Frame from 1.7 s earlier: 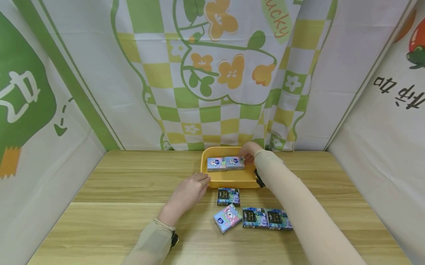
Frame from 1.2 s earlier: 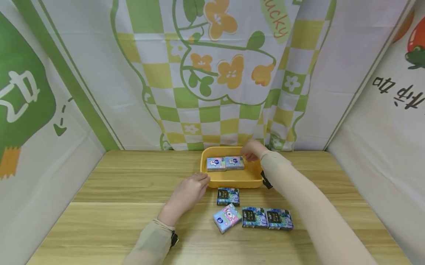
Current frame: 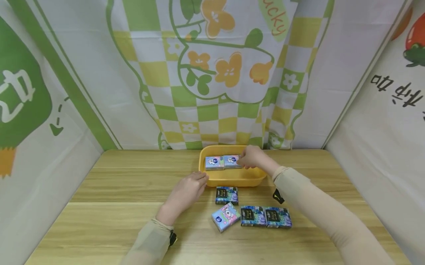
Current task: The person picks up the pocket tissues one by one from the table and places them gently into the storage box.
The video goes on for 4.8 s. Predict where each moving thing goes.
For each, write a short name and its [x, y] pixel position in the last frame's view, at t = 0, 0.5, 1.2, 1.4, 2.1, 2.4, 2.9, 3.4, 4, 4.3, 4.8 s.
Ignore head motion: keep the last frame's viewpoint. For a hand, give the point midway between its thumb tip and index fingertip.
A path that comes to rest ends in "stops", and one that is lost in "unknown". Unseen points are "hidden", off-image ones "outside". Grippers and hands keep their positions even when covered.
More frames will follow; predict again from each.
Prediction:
right hand: [232, 162] [230, 172] [228, 189] [226, 193] [224, 205] [223, 208] [222, 209] [223, 211] stops

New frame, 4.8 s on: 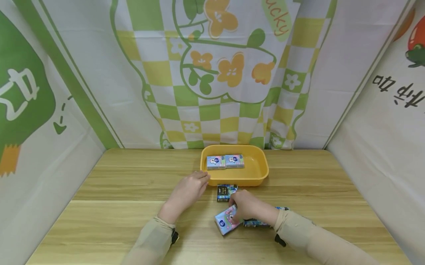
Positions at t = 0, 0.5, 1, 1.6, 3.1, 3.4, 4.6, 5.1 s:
light blue tissue pack with pink cartoon: [228, 220] [227, 220] [225, 216] [228, 206] [244, 179] [243, 174] [249, 161] [251, 160]
right hand: [225, 213] [224, 213] [224, 209] [226, 198] [240, 171] [242, 167] [247, 158] [249, 157]

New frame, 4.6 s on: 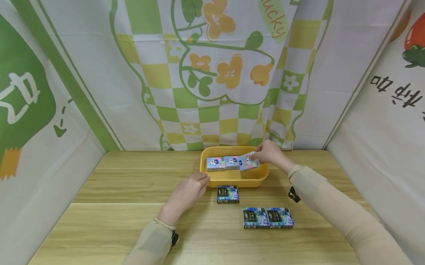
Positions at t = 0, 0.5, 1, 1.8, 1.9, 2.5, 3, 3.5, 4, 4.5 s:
right hand: [246, 159] [248, 158] [249, 158] [250, 156] [250, 157] [249, 154] stops

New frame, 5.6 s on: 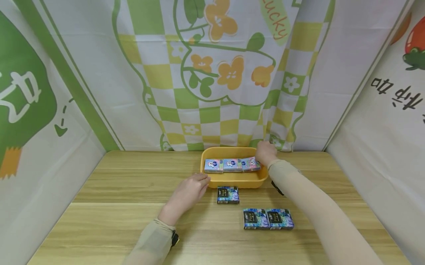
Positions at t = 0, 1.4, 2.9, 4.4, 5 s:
right hand: [253, 156] [250, 156] [251, 160] [258, 175] [266, 187]

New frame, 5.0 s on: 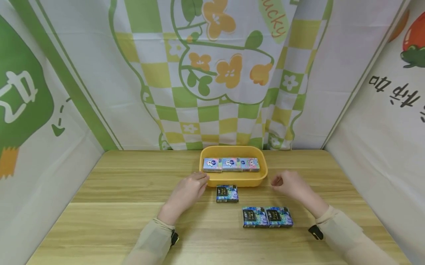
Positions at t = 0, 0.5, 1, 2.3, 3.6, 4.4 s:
dark blue floral tissue pack: [279, 216] [279, 216] [279, 216] [279, 217] [279, 210] [277, 199]
right hand: [265, 186] [270, 199] [276, 208] [275, 211] [274, 205] [273, 192]

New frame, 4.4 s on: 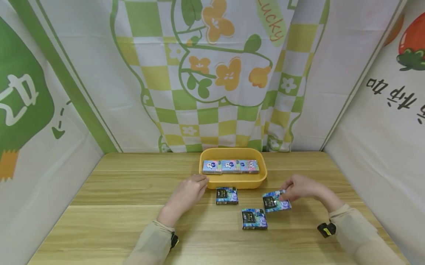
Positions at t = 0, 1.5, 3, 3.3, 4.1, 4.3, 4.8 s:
dark blue floral tissue pack: [277, 201] [264, 178] [241, 168] [235, 169] [230, 172] [229, 173] [224, 175]
right hand: [272, 194] [261, 172] [240, 162] [235, 162] [225, 167] [224, 169] [220, 173]

